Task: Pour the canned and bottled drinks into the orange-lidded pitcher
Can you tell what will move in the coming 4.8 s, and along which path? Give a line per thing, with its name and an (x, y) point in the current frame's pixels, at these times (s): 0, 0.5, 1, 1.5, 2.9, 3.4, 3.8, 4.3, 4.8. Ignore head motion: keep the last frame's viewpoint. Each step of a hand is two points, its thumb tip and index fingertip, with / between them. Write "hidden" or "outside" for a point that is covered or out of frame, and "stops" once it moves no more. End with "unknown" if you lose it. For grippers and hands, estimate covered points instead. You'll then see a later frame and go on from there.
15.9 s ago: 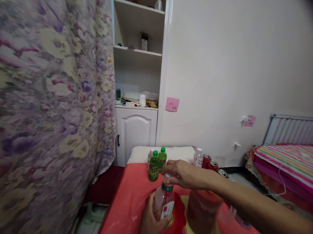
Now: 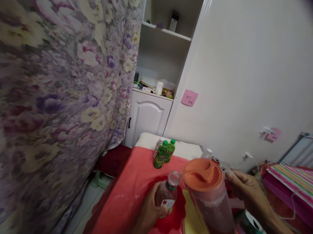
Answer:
white bottle cap: hidden (224, 229) (224, 229) (224, 229) hidden (186, 186) (186, 182) (185, 178) (182, 180)
right hand: (225, 173)/(232, 188) (238, 187)/(238, 201) (234, 195)/(229, 201) (242, 206)/(231, 203) unknown

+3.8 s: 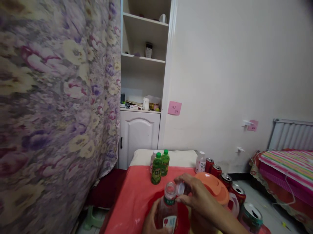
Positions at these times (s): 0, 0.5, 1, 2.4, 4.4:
clear plastic bottle with red and white label: (168, 212) (168, 211) (170, 211) (169, 209) (169, 204)
white bottle cap: (180, 189) (178, 184) (175, 186) (174, 184) (173, 180)
right hand: (180, 201)/(175, 186) (177, 193)/(171, 180) (178, 194)/(165, 187) (177, 189)/(167, 180) (173, 192)/(170, 186)

